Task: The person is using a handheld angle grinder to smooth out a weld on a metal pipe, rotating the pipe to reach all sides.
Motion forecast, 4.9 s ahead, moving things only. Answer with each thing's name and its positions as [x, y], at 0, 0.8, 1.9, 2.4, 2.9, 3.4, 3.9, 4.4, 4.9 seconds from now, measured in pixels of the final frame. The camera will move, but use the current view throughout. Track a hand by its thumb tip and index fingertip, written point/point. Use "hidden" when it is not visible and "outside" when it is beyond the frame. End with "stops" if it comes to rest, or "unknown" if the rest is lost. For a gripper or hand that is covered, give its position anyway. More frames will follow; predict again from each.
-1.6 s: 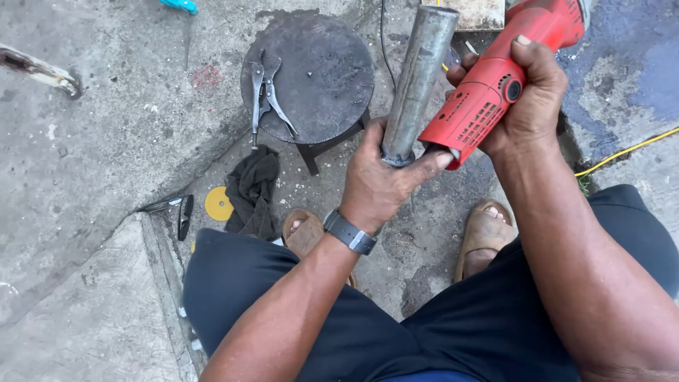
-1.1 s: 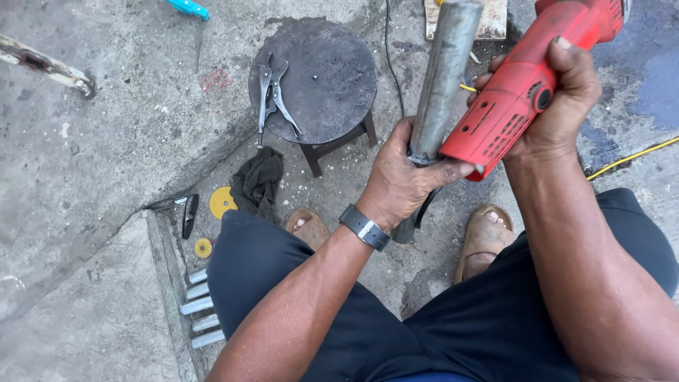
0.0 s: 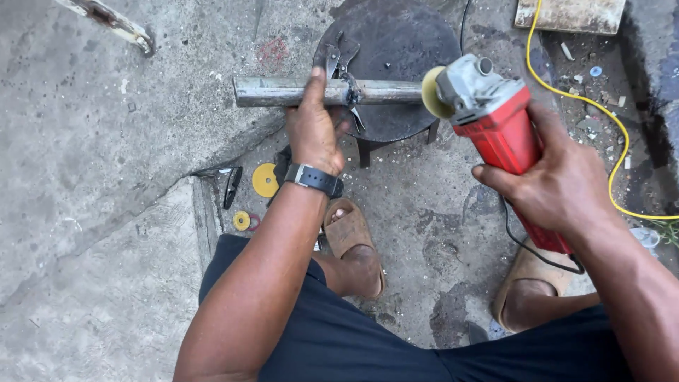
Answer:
red angle grinder: [507, 143] [489, 136] [465, 135] [481, 133] [478, 133] [463, 139] [480, 134] [491, 136] [482, 136]
welded metal pipe: [339, 92] [343, 97] [354, 100] stops
left hand: [320, 67]/[321, 72] [286, 90]/[263, 94] [299, 101]/[275, 102] [297, 103]/[274, 103] [296, 110]/[273, 105] [301, 109]/[278, 101] [299, 111]/[276, 99] [294, 108]/[272, 98] [300, 117]/[280, 100]
right hand: [481, 172]/[519, 104] [469, 159]/[502, 104] [448, 168]/[487, 95] [462, 163]/[502, 98] [460, 161]/[501, 96] [448, 174]/[482, 101] [460, 158]/[502, 95] [472, 158]/[510, 103] [462, 160]/[505, 99]

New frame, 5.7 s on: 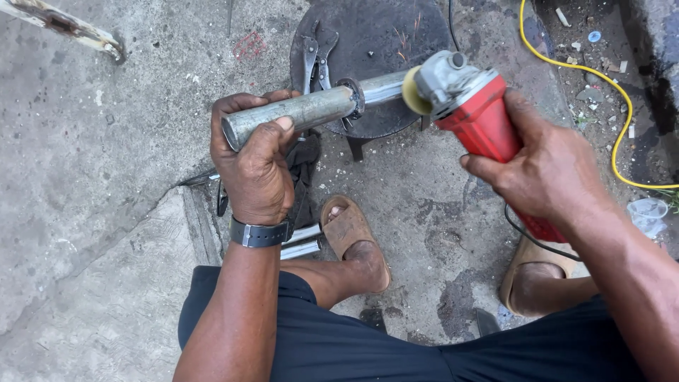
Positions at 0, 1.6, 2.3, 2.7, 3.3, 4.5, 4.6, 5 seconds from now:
red angle grinder: [488, 131] outside outside outside [537, 114] [491, 123] [473, 143] [500, 116]
welded metal pipe: [339, 102] [411, 163] [390, 156] [389, 148] stops
left hand: [285, 123]/[256, 106] [427, 215]/[419, 213] [381, 196]/[350, 168] [384, 184]/[362, 171] [374, 175]/[352, 159] [380, 177]/[356, 165] stops
right hand: [469, 160]/[509, 86] outside outside [657, 127]/[670, 75] [508, 142]/[551, 57] [484, 161]/[499, 68] [470, 180]/[475, 90] [490, 158]/[506, 64]

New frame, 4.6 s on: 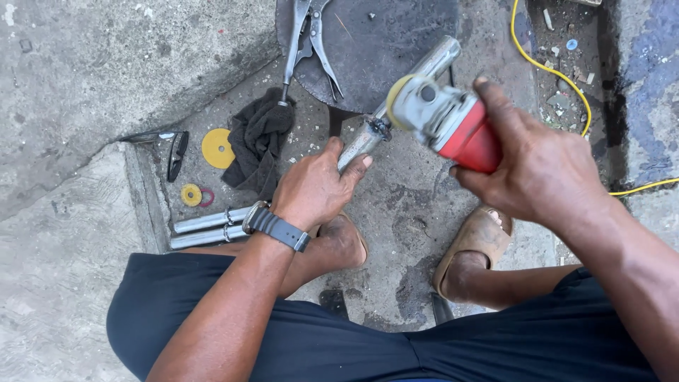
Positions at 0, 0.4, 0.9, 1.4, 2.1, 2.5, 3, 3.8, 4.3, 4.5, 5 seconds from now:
red angle grinder: [471, 136] [502, 111] [488, 121] [479, 133] [469, 135] [488, 114] [478, 127] [506, 102] [496, 104] [463, 137] [459, 139]
left hand: [368, 159]/[341, 149] [369, 161]/[340, 144] [369, 166]/[337, 146] [371, 169]/[338, 156] [370, 160]/[339, 141] [371, 158]/[339, 142] [373, 161]/[338, 139] [373, 162]/[344, 148] [371, 161]/[353, 147] [371, 162]/[355, 152] [368, 159]/[356, 154]
right hand: [462, 174]/[482, 79] [484, 153]/[517, 55] [477, 161]/[505, 64] [472, 173]/[495, 72] [463, 175]/[482, 81] [478, 154]/[503, 55] [471, 165]/[494, 67] [489, 141]/[527, 44] [482, 145]/[516, 48] [460, 175]/[476, 79] [457, 173]/[468, 83]

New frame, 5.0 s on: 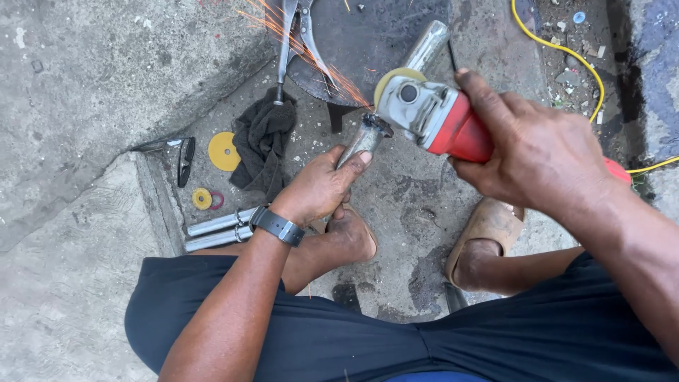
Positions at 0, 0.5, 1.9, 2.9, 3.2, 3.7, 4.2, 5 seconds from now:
red angle grinder: [459, 128] [461, 128] [457, 127] [456, 126] [500, 68] [495, 70] [501, 61] [504, 79]
left hand: [369, 155]/[359, 151] [363, 151]/[362, 164] [367, 156]/[347, 146] [353, 146]/[357, 183] [352, 143]/[355, 183] [360, 150]/[338, 137] [358, 155]/[336, 146] [347, 146]/[343, 149]
right hand: [460, 163]/[466, 71] [460, 166]/[467, 71] [457, 162]/[463, 68] [453, 159]/[462, 67] [485, 109]/[522, 2] [484, 113]/[516, 10] [488, 104]/outside [489, 122]/[517, 23]

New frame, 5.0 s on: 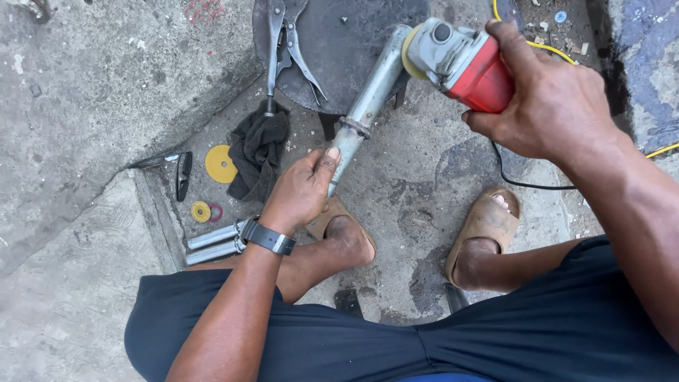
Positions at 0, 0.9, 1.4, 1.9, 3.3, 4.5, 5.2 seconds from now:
red angle grinder: [483, 77] [437, 120] [430, 120] [428, 118] [421, 122] [434, 91] [417, 117]
welded metal pipe: [354, 127] [349, 125] [346, 123] [346, 122] [344, 124] [337, 119] [338, 121]
left hand: [336, 150]/[334, 154] [333, 147]/[330, 161] [332, 151]/[323, 158] [328, 142]/[335, 155] [326, 141]/[330, 143] [311, 136]/[333, 171] [316, 137]/[331, 148]
right hand: [471, 120]/[492, 23] [439, 156]/[437, 62] [432, 156]/[427, 62] [432, 154]/[429, 60] [424, 156]/[422, 64] [435, 126]/[439, 32] [420, 147]/[416, 61]

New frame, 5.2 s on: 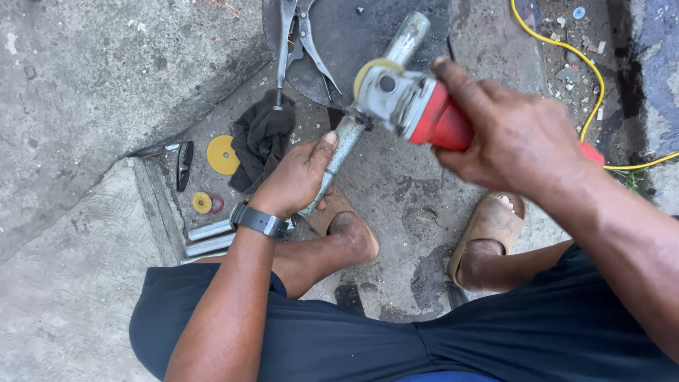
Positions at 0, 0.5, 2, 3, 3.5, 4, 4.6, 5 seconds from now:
red angle grinder: [440, 118] [440, 117] [492, 74] [451, 109] [455, 101] [453, 94] [442, 113] [440, 116]
left hand: [334, 135]/[345, 145] [324, 130]/[353, 170] [346, 151]/[338, 162] [349, 152]/[341, 147] [344, 149]/[340, 137] [343, 147]/[349, 147] [343, 144]/[349, 151] [342, 142]/[345, 158]
right hand: [441, 148]/[443, 59] [439, 150]/[441, 58] [476, 115]/[504, 17] [451, 143]/[456, 47] [456, 136]/[463, 43] [455, 132]/[464, 34] [444, 150]/[450, 53] [442, 149]/[444, 60]

